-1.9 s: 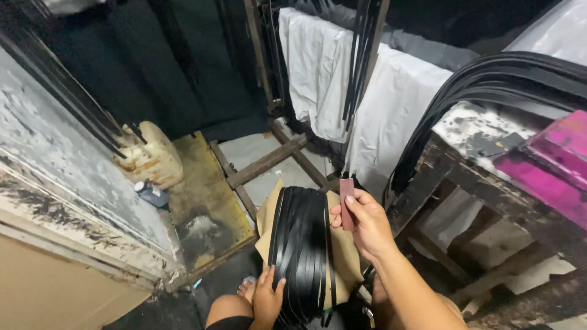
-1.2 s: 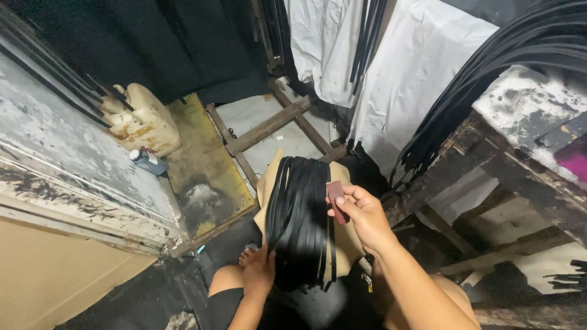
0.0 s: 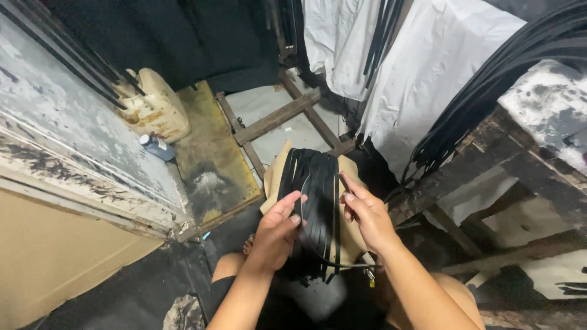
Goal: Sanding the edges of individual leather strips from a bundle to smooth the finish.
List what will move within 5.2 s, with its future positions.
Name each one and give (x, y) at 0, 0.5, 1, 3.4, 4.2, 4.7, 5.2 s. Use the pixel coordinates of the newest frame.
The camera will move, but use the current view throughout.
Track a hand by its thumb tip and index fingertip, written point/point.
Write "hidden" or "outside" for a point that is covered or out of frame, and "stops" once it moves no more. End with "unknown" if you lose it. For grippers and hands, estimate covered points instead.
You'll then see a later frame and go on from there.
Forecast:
reddish sandpaper block: (346, 188) (345, 207) (376, 184) (379, 153) (338, 112) (325, 182) (296, 240)
single black leather strip: (305, 225) (320, 205) (342, 230) (383, 233) (322, 205) (278, 239) (292, 236)
left hand: (297, 216)/(297, 194) (303, 202)/(290, 174) (320, 276)/(338, 271) unknown
right hand: (347, 196)/(344, 174) (324, 221)/(332, 217) (359, 190)/(362, 186) (369, 166)/(364, 138) (336, 119)/(335, 119) (327, 194)/(320, 175) (309, 248)/(294, 238)

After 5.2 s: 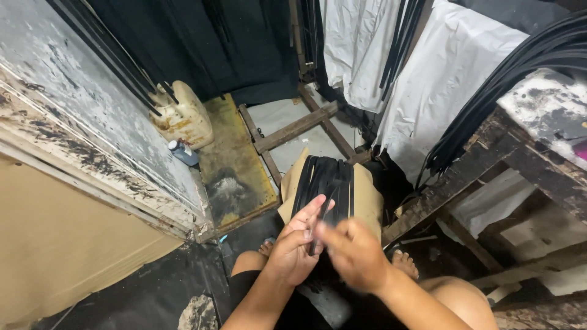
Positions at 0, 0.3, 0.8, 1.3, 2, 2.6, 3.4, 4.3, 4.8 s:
reddish sandpaper block: (321, 231) (309, 247) (321, 222) (328, 212) (322, 214) (315, 233) (326, 219) hidden hidden
single black leather strip: (316, 229) (318, 227) (317, 232) (316, 238) (314, 243) (313, 250) (308, 247) (296, 234) (300, 236)
left hand: (314, 233)/(324, 198) (313, 238)/(324, 201) (314, 238)/(323, 201) (311, 248)/(321, 212) (309, 241)/(316, 213) (312, 240)/(321, 213) (308, 228)/(310, 211) (291, 243)/(293, 221) unknown
right hand: (332, 240)/(320, 227) (329, 245)/(314, 238) (322, 228)/(334, 244) (332, 223)/(334, 222) (330, 227)/(320, 221) (318, 237)/(327, 246) (333, 226)/(328, 212) (330, 249)/(307, 236) (336, 232)/(332, 230)

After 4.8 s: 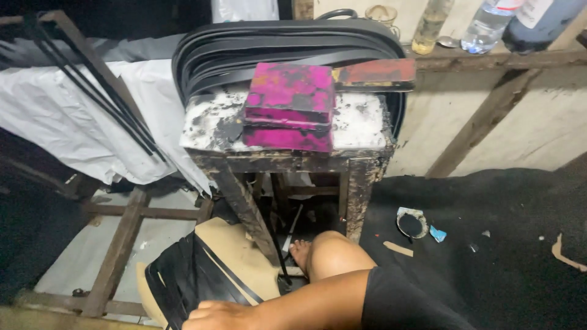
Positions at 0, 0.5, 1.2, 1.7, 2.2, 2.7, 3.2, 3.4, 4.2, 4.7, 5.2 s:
right hand: outside outside outside outside outside outside outside outside outside/(154, 329) outside outside

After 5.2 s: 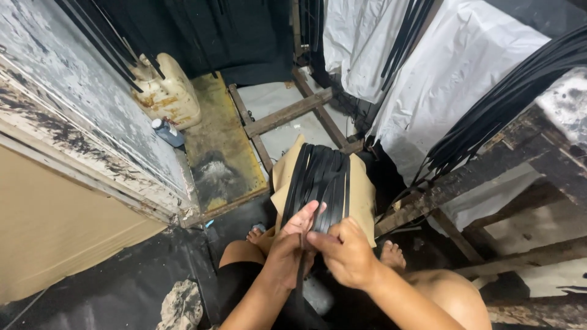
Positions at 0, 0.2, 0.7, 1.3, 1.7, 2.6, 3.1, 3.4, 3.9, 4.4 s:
reddish sandpaper block: (312, 239) (326, 209) (327, 210) (317, 216) (307, 218) (306, 231) (383, 204) (385, 213) (387, 228) (389, 243)
single black leather strip: (303, 255) (312, 245) (311, 243) (300, 254) (302, 256) (295, 253) (290, 242) (284, 234) (288, 243) (308, 251)
left hand: (310, 236)/(317, 204) (312, 235)/(320, 204) (310, 231)/(321, 200) (298, 249)/(310, 217) (303, 240)/(308, 210) (298, 243)/(308, 210) (288, 235)/(295, 207) (282, 226)/(288, 203) (288, 223)/(295, 206) (308, 230)/(316, 217)
right hand: (324, 243)/(310, 235) (343, 216)/(329, 203) (338, 216)/(327, 205) (328, 221)/(317, 210) (321, 233)/(312, 216) (318, 243)/(308, 228) (399, 232)/(395, 213) unknown

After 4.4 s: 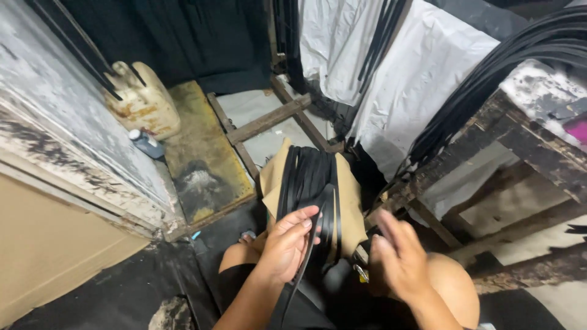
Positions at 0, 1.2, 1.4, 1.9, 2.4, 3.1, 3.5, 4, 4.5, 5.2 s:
reddish sandpaper block: (385, 229) (357, 182) (357, 184) (379, 180) (378, 169) (341, 198) (326, 235) (355, 193) (331, 201) (312, 237)
single black leather strip: (310, 243) (341, 218) (340, 220) (352, 212) (332, 215) (330, 223) (329, 215) (322, 223) (329, 226) (313, 226)
left hand: (309, 223)/(315, 211) (341, 217)/(345, 195) (340, 216)/(343, 196) (344, 223)/(347, 204) (336, 213)/(336, 177) (333, 224)/(336, 182) (334, 227)/(337, 184) (321, 210)/(326, 191) (326, 221)/(325, 187) (316, 228)/(319, 191)
right hand: (385, 245)/(392, 215) (359, 192)/(347, 183) (358, 191)/(346, 178) (376, 182)/(371, 172) (374, 183)/(376, 162) (351, 210)/(338, 200) (338, 227)/(337, 233) (358, 202)/(358, 182) (342, 214)/(332, 204) (332, 232)/(318, 227)

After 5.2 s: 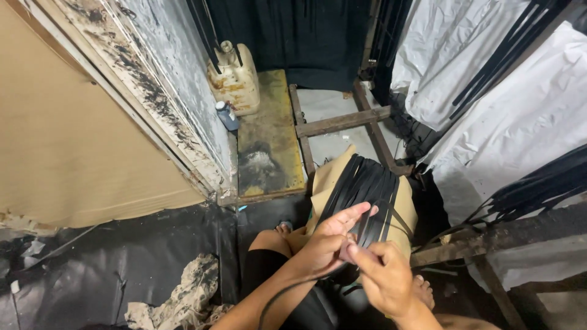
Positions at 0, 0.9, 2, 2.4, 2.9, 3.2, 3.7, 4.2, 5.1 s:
reddish sandpaper block: (349, 250) (361, 233) (353, 249) (358, 241) (355, 246) (354, 250) (351, 255) (375, 213) (382, 209)
single black leather strip: (353, 240) (354, 250) (351, 265) (354, 261) (282, 294) (274, 298) (343, 272) (356, 244) (362, 243)
left hand: (356, 243)/(370, 207) (359, 240)/(369, 204) (358, 249)/(374, 211) (356, 251)/(375, 213) (367, 230)/(382, 213) (353, 227)/(366, 200) (354, 243)/(369, 218) stops
right hand: (370, 253)/(358, 243) (375, 248)/(369, 233) (366, 253)/(353, 247) (357, 236)/(364, 269) unknown

